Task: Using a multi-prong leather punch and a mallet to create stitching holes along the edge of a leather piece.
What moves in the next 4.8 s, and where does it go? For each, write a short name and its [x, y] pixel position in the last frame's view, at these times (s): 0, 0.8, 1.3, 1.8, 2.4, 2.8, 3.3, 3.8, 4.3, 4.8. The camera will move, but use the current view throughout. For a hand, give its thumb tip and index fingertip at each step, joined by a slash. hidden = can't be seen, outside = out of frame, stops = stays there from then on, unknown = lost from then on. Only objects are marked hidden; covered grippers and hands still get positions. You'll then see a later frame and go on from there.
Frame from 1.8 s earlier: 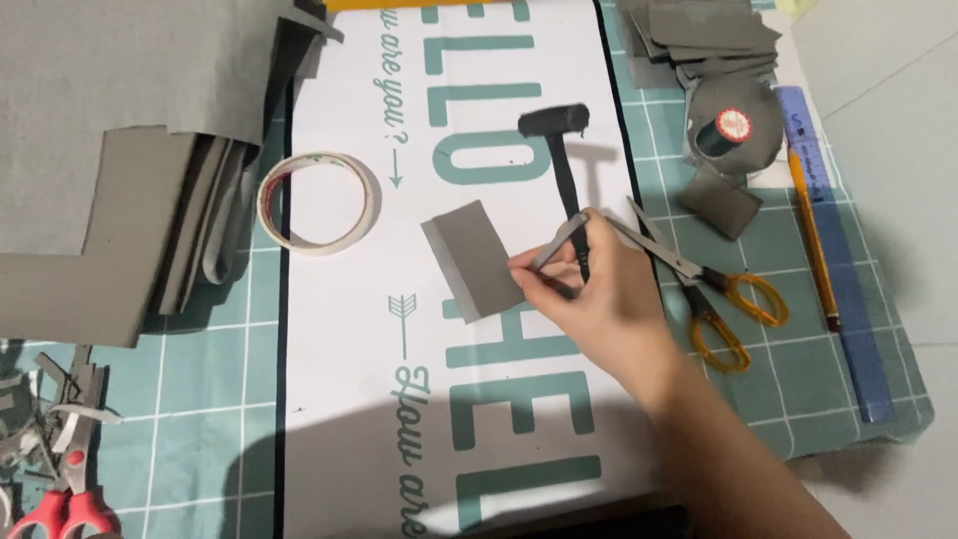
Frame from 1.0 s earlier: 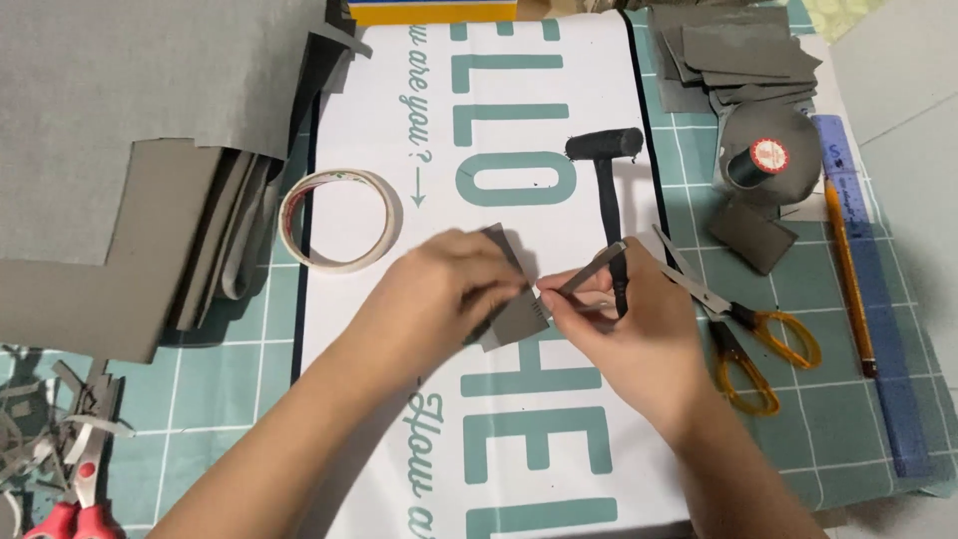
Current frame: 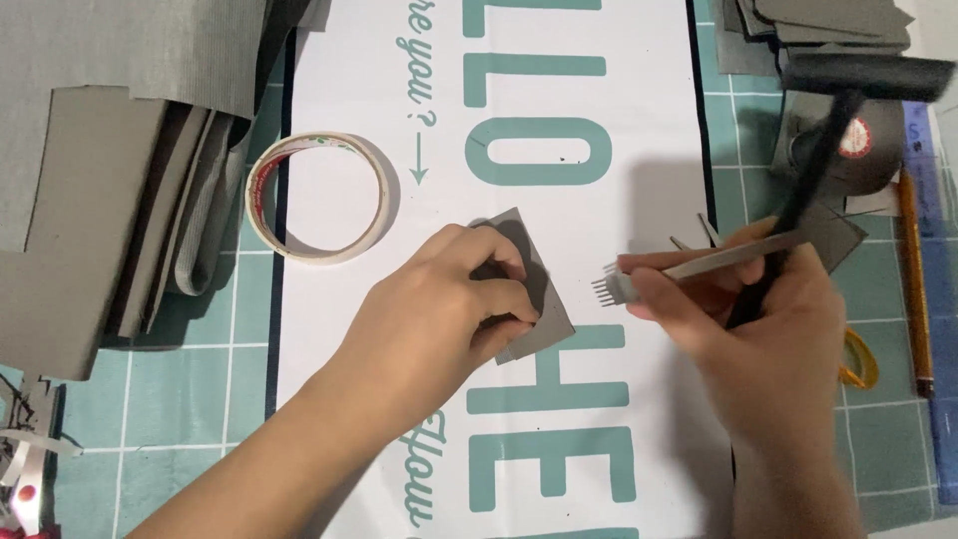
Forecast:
small black hammer: [813, 168] [780, 162] [786, 160] [808, 160] [722, 150] [717, 155] [713, 151] [717, 154] [719, 150] [725, 154]
metal multi-prong leather punch: [704, 264] [686, 266] [685, 264] [684, 258] [631, 238] stops
gray rectangular leather piece: [527, 287] [529, 300] [522, 305] [518, 345] stops
left hand: [512, 321]/[522, 332] [545, 357]/[551, 336] [524, 328]/[546, 268] [509, 329]/[443, 312] [519, 334]/[526, 279] stops
right hand: [633, 281]/[728, 287] [631, 285]/[655, 270] [634, 282]/[689, 294] [630, 282]/[708, 284] [589, 262]/[664, 257] [590, 266]/[658, 263] [584, 274]/[657, 259] [589, 272]/[657, 260] [583, 277]/[664, 261] [586, 273]/[667, 256]

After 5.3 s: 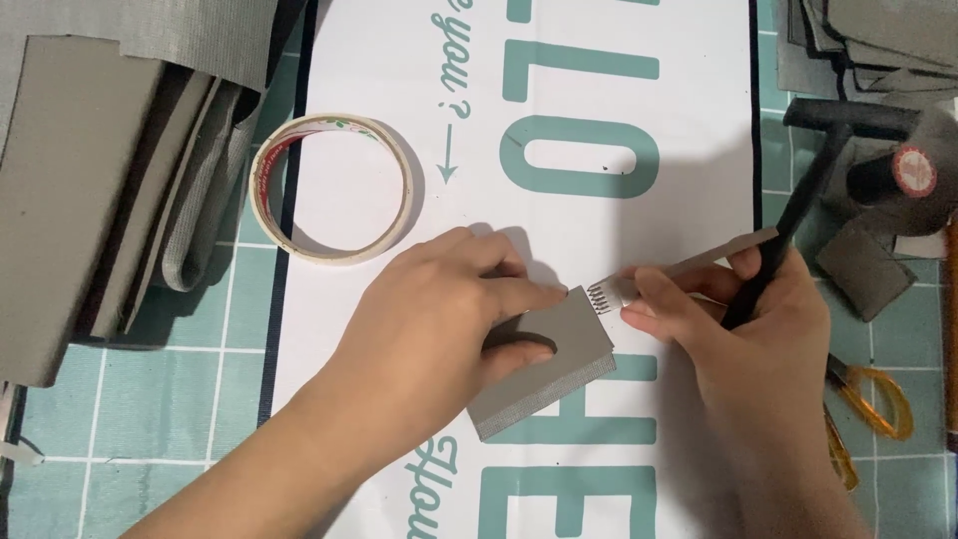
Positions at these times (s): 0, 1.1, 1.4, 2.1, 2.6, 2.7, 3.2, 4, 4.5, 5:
small black hammer: [810, 186] [810, 180] [829, 189] [812, 201] [786, 206] stops
metal multi-prong leather punch: [687, 265] [682, 266] [701, 261] [660, 266] [646, 271] [643, 275] stops
left hand: [542, 358]/[558, 302] [543, 356]/[560, 302] [535, 349]/[561, 309] [511, 314]/[544, 336] [512, 306]/[531, 326] [510, 306]/[532, 329] stops
right hand: [637, 290]/[732, 288] [622, 296]/[718, 289] [659, 276]/[738, 289] [629, 301]/[703, 299] [621, 305]/[687, 303] [617, 306]/[684, 308] [617, 308]/[689, 307] [612, 314]/[684, 310] stops

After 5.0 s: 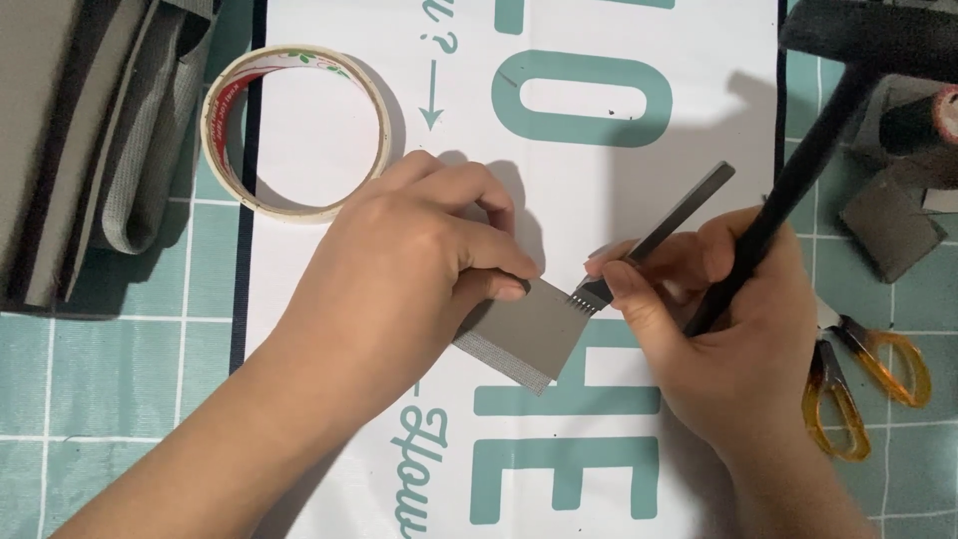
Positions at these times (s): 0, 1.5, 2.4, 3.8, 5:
small black hammer: [817, 150] [815, 149] [786, 153] [731, 163] [681, 226]
metal multi-prong leather punch: [654, 237] [651, 235] [652, 236] [645, 237] [631, 266]
right hand: [616, 277]/[699, 272] [607, 275]/[697, 270] [600, 270]/[691, 283] [602, 268]/[681, 304] [601, 287]/[666, 327]

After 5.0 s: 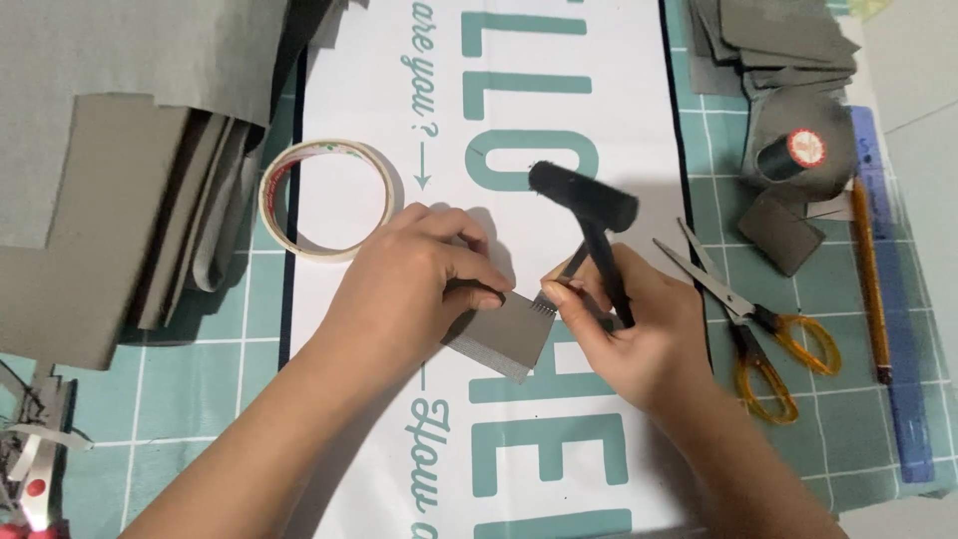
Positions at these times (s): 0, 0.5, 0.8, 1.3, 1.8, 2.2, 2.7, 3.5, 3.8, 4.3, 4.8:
small black hammer: [597, 240] [579, 255] [568, 272] [588, 266] [722, 329] [716, 304] [839, 283] [680, 300] [840, 284] [674, 311] [686, 289]
metal multi-prong leather punch: [569, 271] [566, 270] [563, 294] [570, 287] stops
gray rectangular leather piece: [500, 332] [502, 329] [508, 354] [515, 357] stops
left hand: [493, 297]/[504, 296] [497, 302]/[501, 288] [565, 320]/[573, 264] [578, 303]/[577, 277] [571, 307]/[576, 292] [573, 310]/[578, 301] [573, 312]/[577, 299] [572, 313]/[569, 304] [574, 314]/[575, 296] [568, 312]/[571, 296] [570, 310]/[569, 301]
right hand: [551, 289]/[598, 311] [551, 290]/[591, 312] [549, 297]/[587, 325] [538, 324]/[601, 319] [734, 402]/[722, 317] [775, 382]/[743, 296] [874, 379]/[872, 265] [756, 385]/[702, 275] [854, 376]/[863, 285] [735, 389]/[697, 284] [756, 369]/[717, 316]

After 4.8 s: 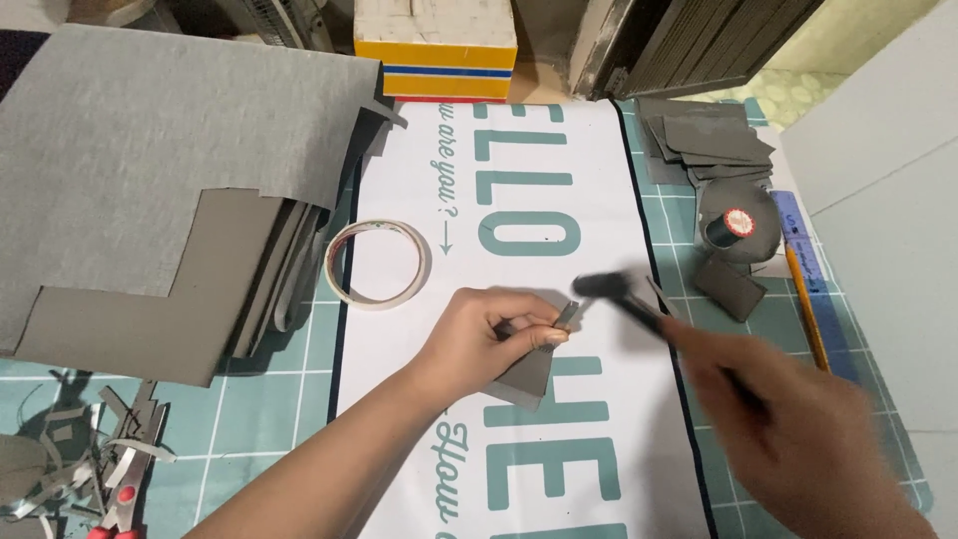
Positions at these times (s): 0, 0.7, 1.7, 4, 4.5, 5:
small black hammer: [647, 319] [814, 303] [633, 336] [817, 332] [818, 319] [694, 319]
right hand: [702, 376]/[670, 338] [748, 374]/[741, 354] [715, 392]/[689, 344] [731, 381]/[726, 354] [823, 379]/[799, 411] [763, 374]/[757, 408]

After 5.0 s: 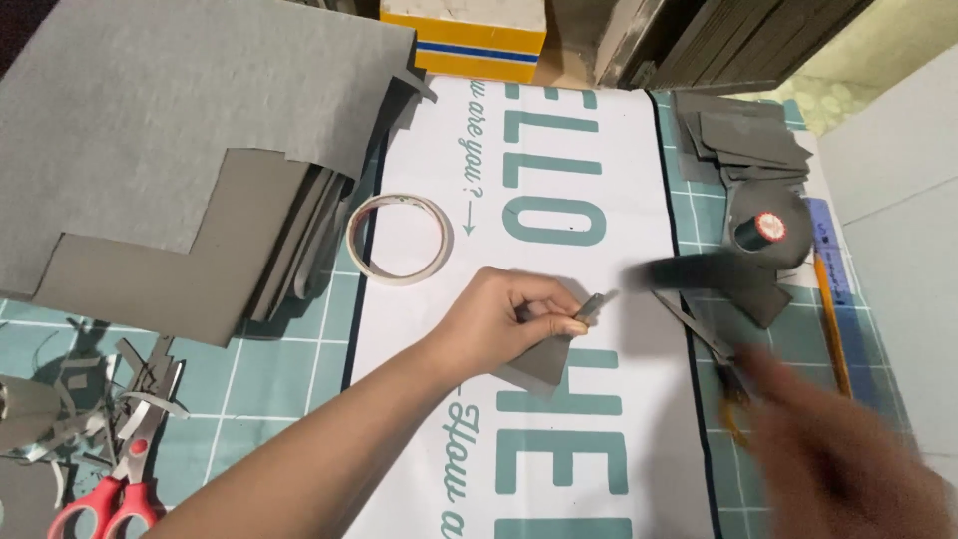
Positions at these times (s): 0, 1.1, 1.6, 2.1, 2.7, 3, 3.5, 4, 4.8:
small black hammer: [718, 322] [723, 336] [693, 321] [638, 343] [663, 333] [839, 342] [738, 334] [690, 324] [573, 219]
metal multi-prong leather punch: [585, 311] [580, 316] [580, 312] [578, 313] [580, 314] [580, 321] [583, 320] [574, 299] [561, 297]
left hand: [584, 334]/[584, 327] [580, 335]/[579, 329] [579, 335]/[580, 327] [579, 335]/[574, 330] [578, 336]/[573, 330] [578, 336]/[573, 330] [577, 337]/[576, 331] [565, 346]/[575, 299] [539, 368]/[525, 341]
right hand: [786, 383]/[778, 416] [764, 424]/[744, 398] [765, 402]/[754, 383] [697, 405]/[678, 372] [726, 406]/[705, 363] [762, 428]/[760, 367] [775, 436]/[756, 405] [729, 390]/[718, 342] [548, 305]/[589, 291]

